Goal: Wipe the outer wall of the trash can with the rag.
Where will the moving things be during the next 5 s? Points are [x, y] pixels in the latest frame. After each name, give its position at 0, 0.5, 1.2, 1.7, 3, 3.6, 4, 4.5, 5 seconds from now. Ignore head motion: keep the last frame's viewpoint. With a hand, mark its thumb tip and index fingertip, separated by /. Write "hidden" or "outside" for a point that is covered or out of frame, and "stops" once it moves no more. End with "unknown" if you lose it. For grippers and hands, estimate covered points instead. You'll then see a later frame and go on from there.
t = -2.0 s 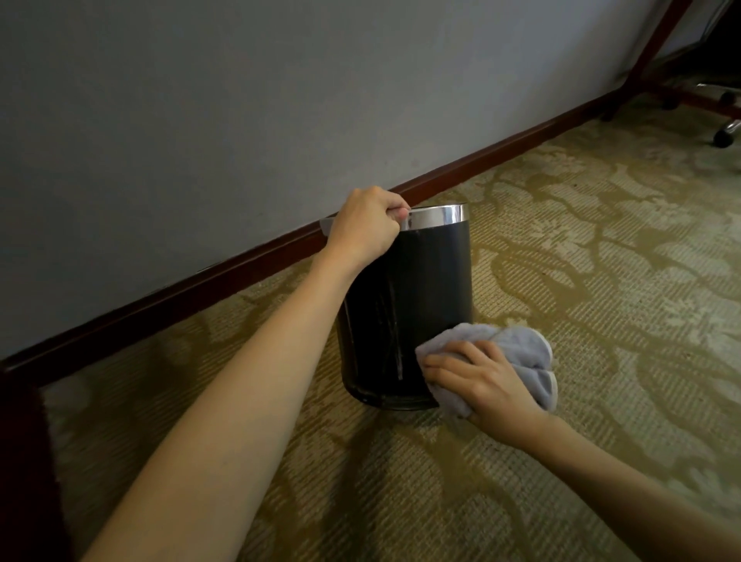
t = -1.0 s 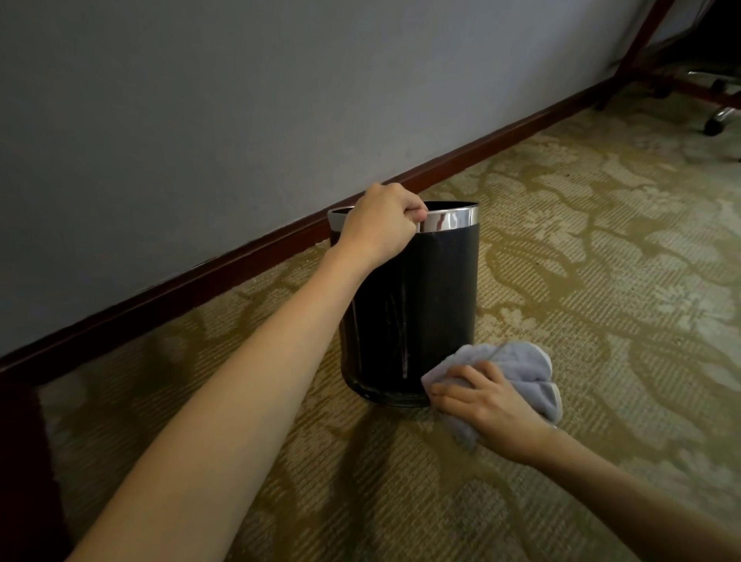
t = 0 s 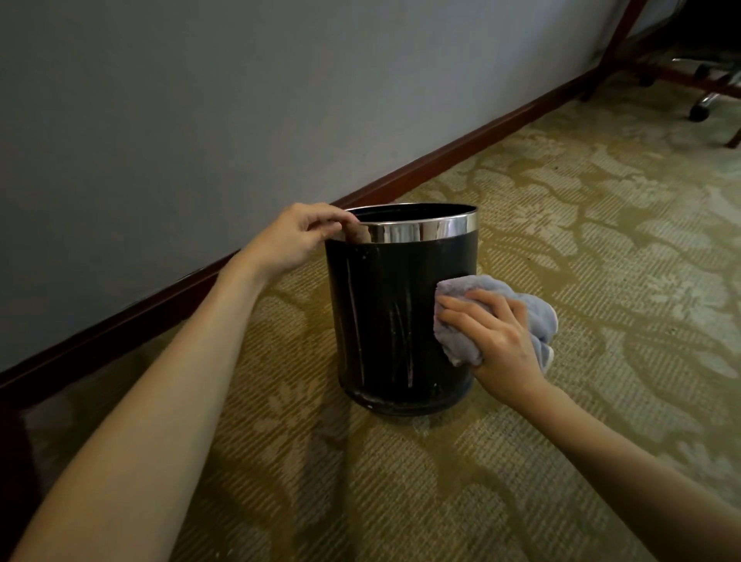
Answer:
black trash can with chrome rim: [403, 309] [414, 308] [404, 293] [419, 296] stops
gray-purple rag: [496, 319] [513, 313] [514, 364] [487, 261] [489, 368] [481, 268] [486, 366] [487, 265] [502, 344]
left hand: [339, 226]/[361, 225] [353, 226]/[378, 222] [342, 216]/[362, 210] [366, 218]/[385, 213] [364, 222]/[383, 215] [383, 224]/[399, 217] [386, 226]/[403, 219] [377, 225]/[392, 218] [376, 228]/[394, 239]
right hand: [454, 336]/[442, 310] [473, 319]/[462, 293] [474, 378]/[459, 353] [433, 264]/[424, 252] [446, 410]/[421, 390] [427, 283]/[417, 262] [444, 408]/[423, 392] [438, 279]/[429, 247] [459, 375]/[441, 350]

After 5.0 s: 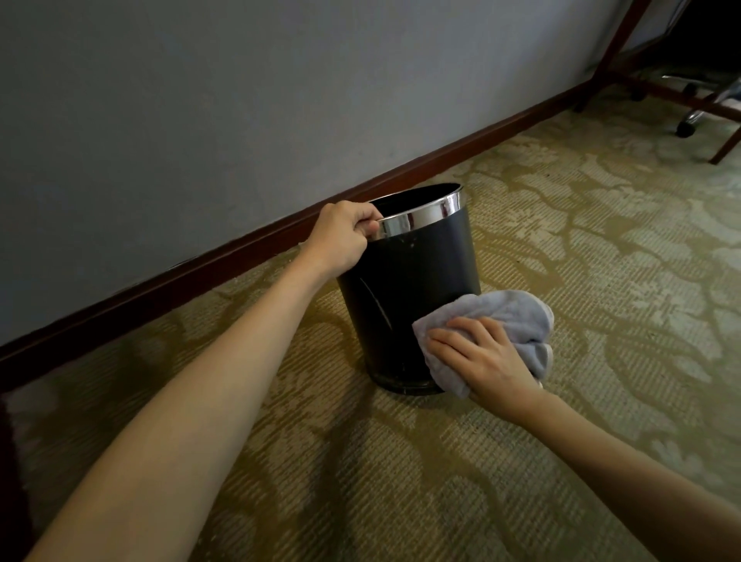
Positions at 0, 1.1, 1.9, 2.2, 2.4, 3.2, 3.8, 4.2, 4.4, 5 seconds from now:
black trash can with chrome rim: [410, 289] [375, 299] [385, 307] [376, 301] [381, 301] [384, 298] [399, 305] [386, 299] [386, 299] [387, 306]
gray-purple rag: [489, 338] [468, 317] [454, 243] [474, 358] [474, 340] [473, 368] [434, 375] [482, 331] [472, 316] [469, 304]
left hand: [371, 221]/[389, 232] [345, 191]/[355, 214] [334, 215]/[356, 224] [327, 214]/[346, 218] [337, 211]/[357, 217] [343, 206]/[363, 211] [374, 216]/[397, 219] [348, 209]/[368, 214] [344, 208]/[366, 215] [339, 215]/[362, 222]
right hand: [447, 368]/[430, 343] [440, 335]/[432, 295] [422, 263]/[405, 225] [428, 382]/[417, 358] [428, 357]/[420, 338] [423, 396]/[408, 374] [376, 421]/[367, 415] [453, 349]/[438, 317] [470, 301]/[462, 267] [458, 291]/[444, 256]

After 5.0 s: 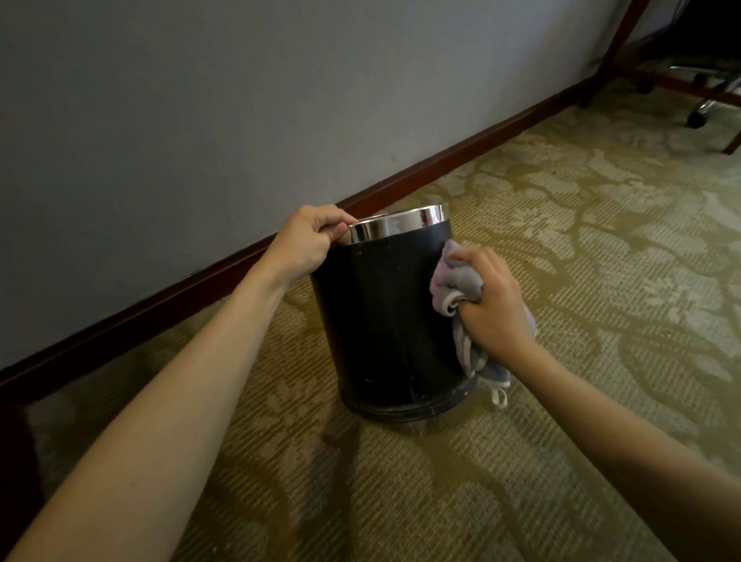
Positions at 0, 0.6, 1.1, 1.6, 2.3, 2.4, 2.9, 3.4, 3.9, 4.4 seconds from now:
black trash can with chrome rim: [391, 313] [394, 314] [393, 314] [391, 318] [379, 308] [379, 307] [378, 304] [384, 310] [387, 309] [365, 311]
gray-purple rag: [475, 308] [481, 323] [476, 346] [534, 366] [544, 363] [504, 327] [485, 346] [448, 268] [476, 319] [474, 352]
left hand: [341, 224]/[364, 230] [347, 224]/[370, 233] [350, 223]/[373, 230] [330, 233]/[355, 238] [310, 230]/[335, 235] [305, 232]/[328, 236] [313, 229]/[336, 232] [325, 229]/[347, 234] [328, 227]/[353, 234] [287, 240]/[312, 244]
right hand: [463, 296]/[448, 261] [475, 301]/[468, 269] [442, 375]/[425, 354] [508, 367]/[493, 339] [510, 357]/[491, 338] [495, 320]/[479, 290] [449, 369]/[436, 351] [379, 289]/[374, 258] [467, 311]/[449, 273] [466, 326]/[449, 297]

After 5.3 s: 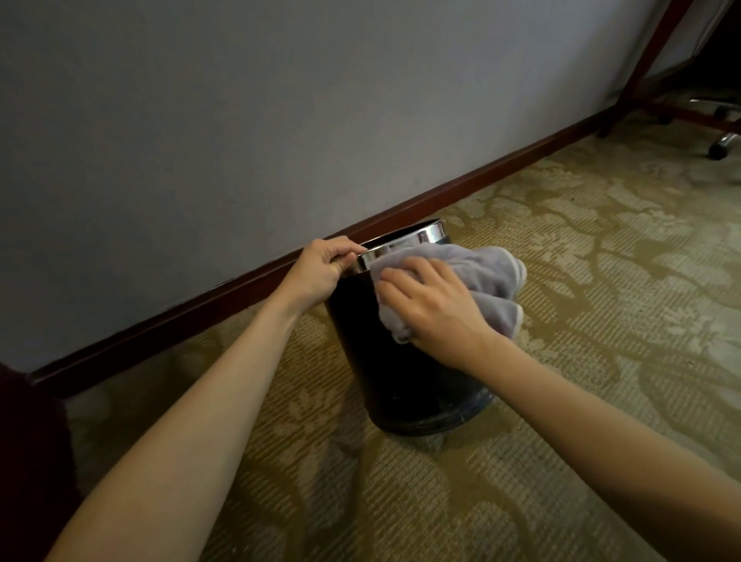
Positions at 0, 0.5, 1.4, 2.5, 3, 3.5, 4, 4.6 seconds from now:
black trash can with chrome rim: [406, 330] [397, 335] [340, 339] [347, 353] [345, 354] [350, 349] [370, 343] [377, 264]
gray-purple rag: [456, 290] [500, 372] [454, 425] [423, 324] [447, 391] [473, 401] [474, 374] [519, 264]
left hand: [352, 256]/[372, 257] [331, 262]/[352, 265] [314, 239]/[309, 258] [306, 258]/[313, 271] [303, 259]/[309, 270] [317, 251]/[319, 264] [349, 242]/[345, 257] [379, 170]/[377, 183]
right hand: [390, 312]/[382, 295] [493, 338]/[470, 318] [432, 399]/[408, 375] [406, 292]/[398, 280] [438, 368]/[432, 348] [462, 411]/[450, 375] [460, 386]/[445, 352] [517, 242]/[514, 204]

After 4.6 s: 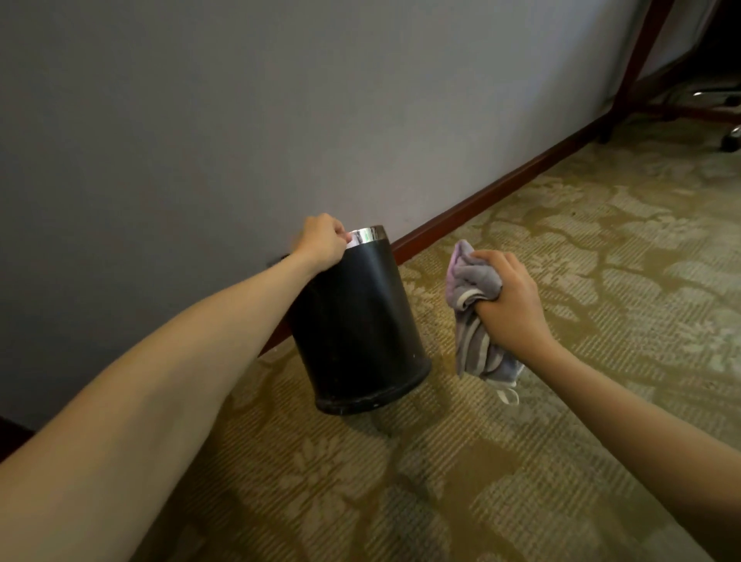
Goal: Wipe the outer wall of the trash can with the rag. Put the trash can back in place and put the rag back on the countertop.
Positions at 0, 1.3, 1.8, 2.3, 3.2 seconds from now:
black trash can with chrome rim: [353, 322] [298, 268] [298, 268] hidden hidden
gray-purple rag: [480, 315] [386, 129] hidden hidden hidden
left hand: [346, 235]/[346, 247] [339, 142]/[350, 191] unknown
right hand: [476, 294]/[469, 259] [417, 79]/[436, 82] unknown

